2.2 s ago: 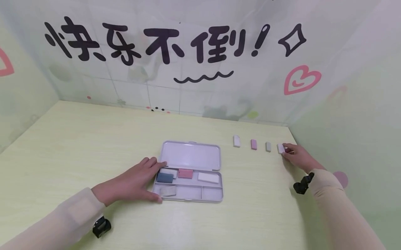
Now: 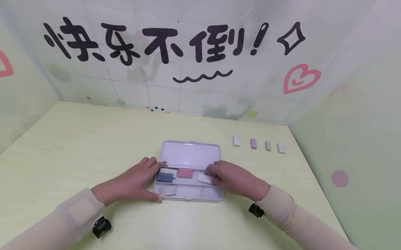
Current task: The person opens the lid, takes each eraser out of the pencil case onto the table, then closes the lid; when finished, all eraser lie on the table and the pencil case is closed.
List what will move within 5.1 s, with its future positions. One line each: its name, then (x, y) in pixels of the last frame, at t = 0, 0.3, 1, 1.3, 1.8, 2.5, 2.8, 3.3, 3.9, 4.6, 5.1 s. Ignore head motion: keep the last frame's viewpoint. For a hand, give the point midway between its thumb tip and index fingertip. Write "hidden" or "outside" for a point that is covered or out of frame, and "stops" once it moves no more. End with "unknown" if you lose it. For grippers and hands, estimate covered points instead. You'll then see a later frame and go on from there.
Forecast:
long white eraser: (206, 178) (206, 179) (203, 180) (205, 180) (204, 171) (221, 155) (244, 146) (282, 144) (294, 150) stops
right hand: (211, 179) (211, 181) (208, 183) (209, 182) (204, 171) (225, 156) (247, 147) (284, 143) (297, 149) stops

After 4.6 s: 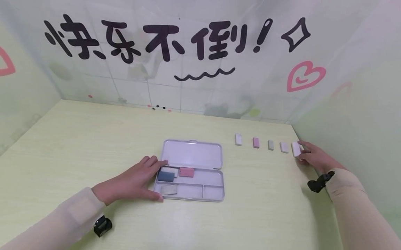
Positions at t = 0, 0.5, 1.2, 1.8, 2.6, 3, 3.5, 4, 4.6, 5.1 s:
coral pink eraser: (187, 172) (187, 172) (187, 172) (187, 172) (185, 172) (186, 173) (187, 173) (207, 159) (239, 156) (240, 159)
right hand: (302, 149) (302, 150) (301, 151) (232, 151) (184, 174) (186, 173) (187, 174) (211, 161) (242, 159) (243, 162)

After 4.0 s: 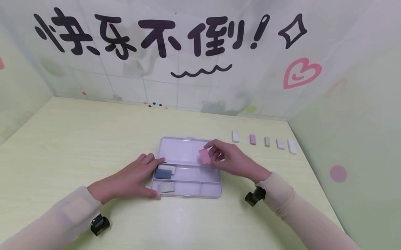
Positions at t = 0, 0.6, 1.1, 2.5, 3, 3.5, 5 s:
coral pink eraser: (205, 156) (236, 153) stops
wide grey eraser: (166, 187) (166, 187) (166, 187) (166, 187) (167, 187) (167, 186) (206, 165)
right hand: (208, 158) (239, 155) (240, 159) (177, 185) (168, 186) (169, 186) (209, 168)

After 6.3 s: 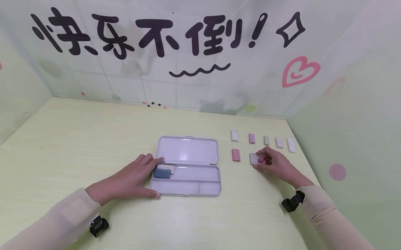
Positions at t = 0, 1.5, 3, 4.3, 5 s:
blue eraser: (162, 174) (162, 174) (164, 174) (190, 163) (247, 154)
right hand: (257, 162) (209, 163) (163, 173) (193, 167) (250, 156)

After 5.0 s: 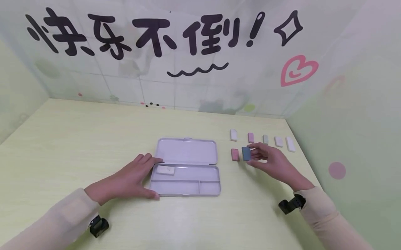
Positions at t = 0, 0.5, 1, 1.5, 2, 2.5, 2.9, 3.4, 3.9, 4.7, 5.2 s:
blue eraser: (246, 153) (268, 158) (271, 162) stops
right hand: (249, 156) (271, 160) (274, 164) (274, 165) (274, 164) (241, 147) (187, 162) (164, 169) (165, 173) (170, 171) (171, 168)

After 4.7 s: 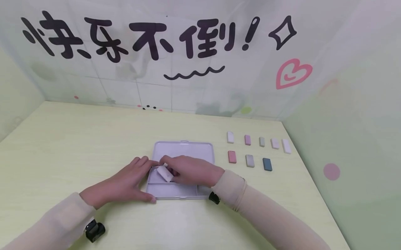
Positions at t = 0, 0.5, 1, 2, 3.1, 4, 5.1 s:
white eraser with faint markings: (165, 174) (167, 168) (175, 164) (256, 160) (282, 166) hidden (282, 166)
right hand: (166, 174) (168, 171) (177, 167) (259, 162) (285, 169) (261, 146) (210, 143)

